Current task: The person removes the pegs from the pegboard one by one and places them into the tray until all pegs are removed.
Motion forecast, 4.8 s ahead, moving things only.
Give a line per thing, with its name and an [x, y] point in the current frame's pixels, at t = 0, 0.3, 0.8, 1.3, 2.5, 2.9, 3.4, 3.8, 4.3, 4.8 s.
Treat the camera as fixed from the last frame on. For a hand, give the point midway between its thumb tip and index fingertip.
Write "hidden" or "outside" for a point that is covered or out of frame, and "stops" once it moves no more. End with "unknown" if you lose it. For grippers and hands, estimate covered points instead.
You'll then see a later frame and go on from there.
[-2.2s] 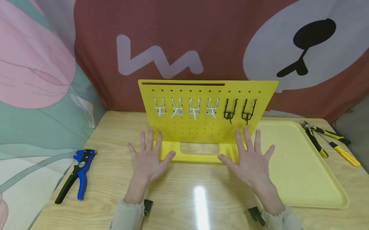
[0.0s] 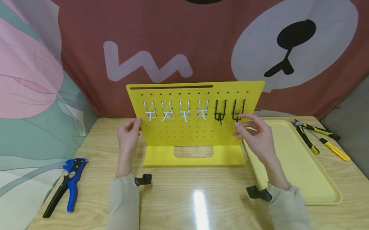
black wire peg hook: [238, 112] [238, 112] [237, 112] [238, 117] [246, 138] [255, 141] stops
right hand: [239, 121] [239, 122] [240, 123] [248, 122] [259, 131] [267, 132] [269, 131] [267, 130] [266, 129] [270, 125]

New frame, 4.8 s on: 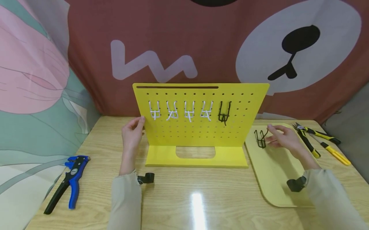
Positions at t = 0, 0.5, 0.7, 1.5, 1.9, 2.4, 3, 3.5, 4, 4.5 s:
black wire peg hook: [224, 114] [224, 114] [224, 114] [224, 114] [224, 113] [224, 112] [224, 113] [224, 115] [225, 128] [235, 144]
right hand: [272, 127] [275, 118] [263, 125] [231, 124] [225, 123] [224, 123] [226, 122] [233, 121] [239, 127] [247, 139]

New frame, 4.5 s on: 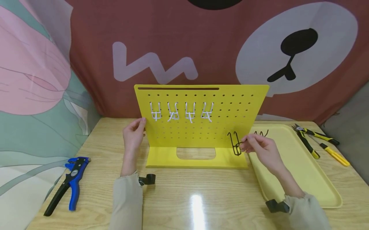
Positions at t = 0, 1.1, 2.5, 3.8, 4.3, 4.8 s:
black wire peg hook: [236, 145] [282, 136] [272, 141] stops
right hand: [248, 140] [294, 127] [277, 132] [237, 129] [217, 120] [210, 119]

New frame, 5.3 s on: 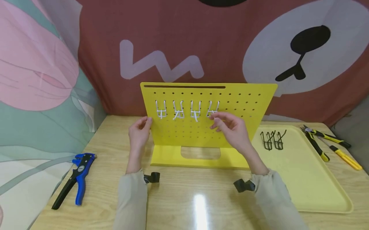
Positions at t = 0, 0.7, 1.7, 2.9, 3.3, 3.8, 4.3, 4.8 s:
white wire peg hook: [213, 111] [213, 111] [212, 113] [229, 131] [242, 136] [270, 136] [302, 137] [302, 145]
right hand: [214, 118] [215, 120] [217, 123] [239, 132] [254, 137] [285, 137] [316, 138] [313, 141]

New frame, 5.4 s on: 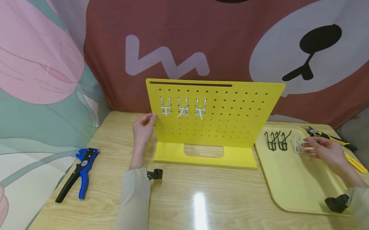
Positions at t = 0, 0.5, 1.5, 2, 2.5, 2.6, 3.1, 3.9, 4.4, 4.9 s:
right hand: [308, 140] [304, 137] [279, 137] [233, 144] [208, 134] [206, 132] [202, 119] stops

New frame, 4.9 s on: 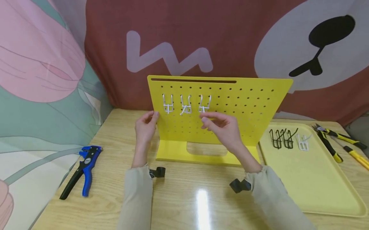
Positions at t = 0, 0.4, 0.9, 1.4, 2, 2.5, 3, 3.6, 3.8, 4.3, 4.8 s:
white wire peg hook: [204, 106] [206, 110] [205, 126] [217, 135] [242, 145] [265, 150] [280, 157] [277, 160] stops
right hand: [203, 118] [207, 119] [211, 127] [222, 135] [251, 142] [274, 146] [286, 151] [285, 153] [287, 155] [285, 154] [280, 138]

